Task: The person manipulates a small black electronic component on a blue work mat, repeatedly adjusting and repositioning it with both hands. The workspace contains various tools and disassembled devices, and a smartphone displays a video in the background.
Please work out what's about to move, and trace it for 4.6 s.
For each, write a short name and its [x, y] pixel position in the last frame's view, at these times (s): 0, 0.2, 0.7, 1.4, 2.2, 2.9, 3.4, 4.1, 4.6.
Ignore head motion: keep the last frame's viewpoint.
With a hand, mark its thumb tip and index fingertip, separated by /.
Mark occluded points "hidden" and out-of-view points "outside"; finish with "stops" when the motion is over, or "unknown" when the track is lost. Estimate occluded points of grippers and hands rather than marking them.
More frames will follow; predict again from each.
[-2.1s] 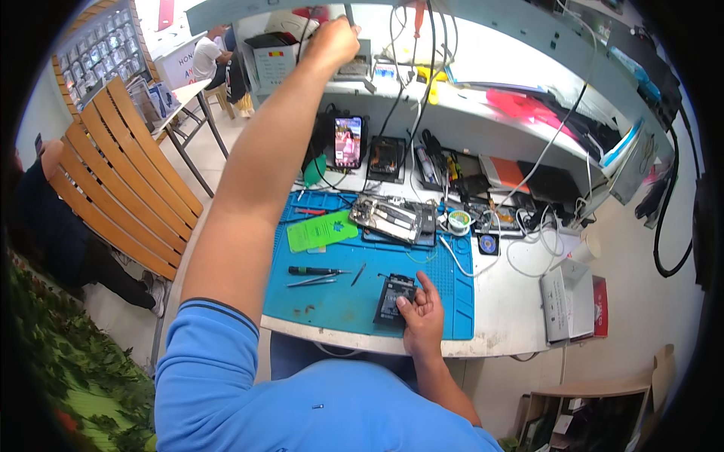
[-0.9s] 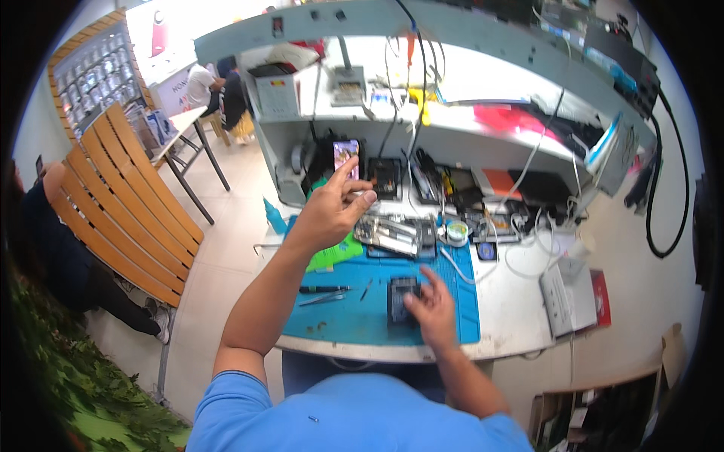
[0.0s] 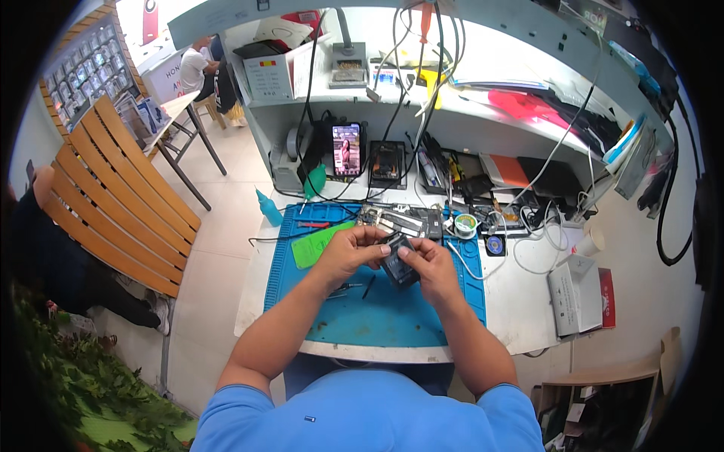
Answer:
black phone battery: [398, 261] [393, 264] [394, 266] [395, 271] [396, 274] [398, 274] [398, 273] [397, 279] [398, 288]
left hand: [386, 248]/[387, 235] [379, 244]/[380, 241] [382, 246]/[380, 244] [375, 243]/[381, 246] [383, 251]/[379, 254] [382, 260]/[384, 246] [376, 267]/[385, 243] [369, 255]/[379, 230] [379, 275]/[401, 252]
right hand: [402, 247]/[397, 242] [394, 253]/[389, 247] [393, 256]/[390, 252] [393, 262]/[389, 254] [392, 261]/[390, 259] [392, 254]/[391, 257] [394, 251]/[392, 253] [393, 261]/[387, 258] [387, 273]/[383, 271]

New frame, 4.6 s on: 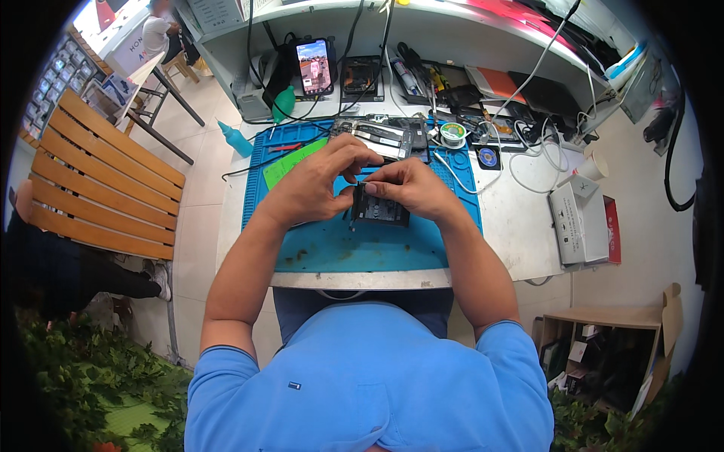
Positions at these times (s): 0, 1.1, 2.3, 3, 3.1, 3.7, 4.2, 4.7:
black phone battery: [381, 206] [386, 220] [382, 226] [378, 214] [378, 214] [381, 221] [384, 233] [388, 238]
left hand: [357, 192]/[379, 163] [344, 212]/[351, 200] [355, 205]/[349, 200] [357, 207]/[353, 203] [356, 208]/[351, 204] [354, 214]/[350, 207] [358, 226]/[364, 198] [366, 224]/[369, 193]
right hand: [367, 190]/[365, 190] [369, 207]/[363, 206] [362, 211]/[375, 214] [361, 203]/[377, 204] [360, 203]/[375, 204] [370, 218]/[374, 208] [384, 228]/[377, 221] [390, 214]/[383, 214]

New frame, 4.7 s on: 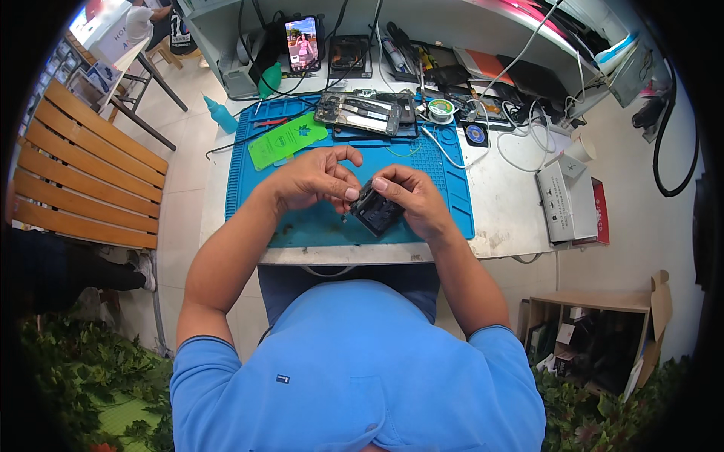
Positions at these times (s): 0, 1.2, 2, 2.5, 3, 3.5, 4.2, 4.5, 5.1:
thin black plastic strip: hidden hidden hidden hidden hidden hidden [340, 172] [333, 159] [339, 163]
left hand: [355, 195]/[357, 165] [379, 217]/[382, 187] [375, 213]/[375, 185] [370, 210]/[372, 183] [365, 208]/[369, 183] [355, 201]/[354, 183] [330, 180]/[326, 176] [330, 168]/[323, 162] [342, 172]/[338, 145]
right hand: [379, 184]/[371, 186] [390, 203]/[390, 205] [384, 206]/[385, 198] [380, 208]/[381, 197] [387, 209]/[380, 174] [378, 219]/[371, 206] [386, 191]/[384, 185] [384, 189]/[381, 181] [381, 181]/[378, 179]

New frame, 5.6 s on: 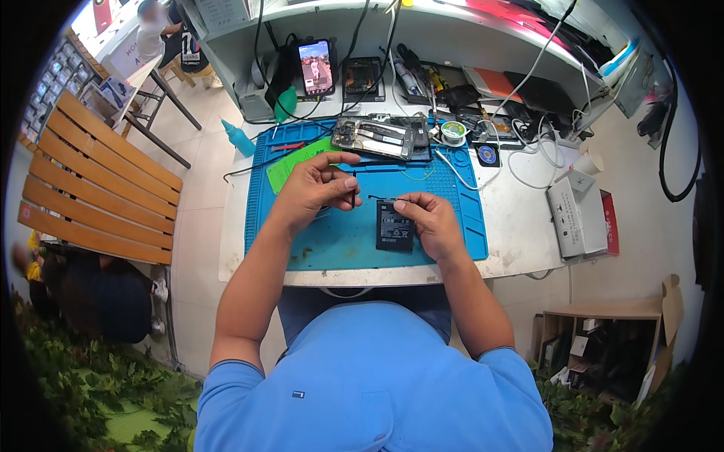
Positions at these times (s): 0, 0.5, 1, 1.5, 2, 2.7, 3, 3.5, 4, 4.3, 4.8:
thin black plastic strip: [354, 190] [359, 196] [368, 187] [369, 185] [393, 200] [395, 201] [387, 201] [384, 204] [385, 207] hidden hidden
left hand: [357, 181]/[357, 166] [353, 181]/[351, 175] [358, 192]/[357, 178] [359, 192]/[360, 182] [381, 205]/[383, 192] [382, 207]/[386, 194] [378, 206]/[383, 191] [370, 198]/[373, 188] [372, 218]/[371, 207] [372, 226]/[370, 211] [369, 232]/[369, 207]
right hand: [398, 204]/[396, 203] [399, 204]/[397, 202] [399, 205]/[396, 203] [398, 207]/[394, 203] [396, 210]/[393, 201] [395, 210]/[390, 202] [399, 204]/[392, 203] [398, 208]/[391, 207] [395, 215]/[393, 206] [392, 225]/[395, 215] [390, 231]/[393, 221]

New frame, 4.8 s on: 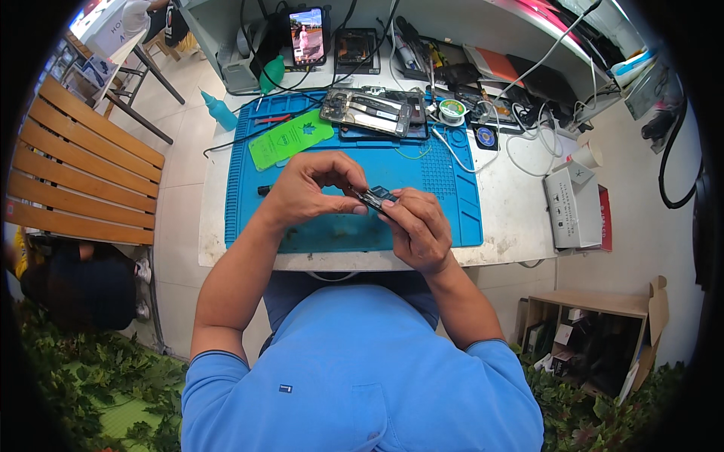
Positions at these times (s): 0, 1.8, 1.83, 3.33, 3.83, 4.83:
black phone battery: [377, 200] [384, 199] [384, 200] [387, 204] [393, 219] [398, 248]
left hand: [359, 214]/[360, 187] [375, 191]/[373, 182] [375, 191]/[373, 182] [361, 196]/[369, 192] [357, 213]/[367, 211] [355, 240]/[370, 235]
right hand: [383, 213]/[387, 203] [393, 195]/[400, 188] [393, 194]/[400, 188] [414, 168]/[381, 167] [382, 212]/[356, 209] [379, 242]/[373, 244]

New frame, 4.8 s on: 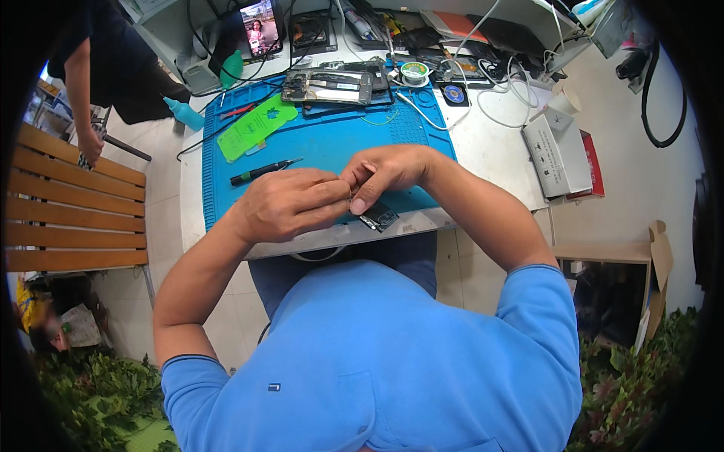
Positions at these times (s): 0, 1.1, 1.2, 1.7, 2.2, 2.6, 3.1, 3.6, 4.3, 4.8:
black phone battery: [376, 214] [343, 170] stops
left hand: [330, 213]/[344, 204] [319, 167]/[321, 154] [319, 167]/[321, 154] [320, 167]/[322, 155] [321, 165]/[322, 155] stops
right hand: [355, 210]/[350, 215] [332, 159]/[331, 155] [333, 160]/[332, 155] stops

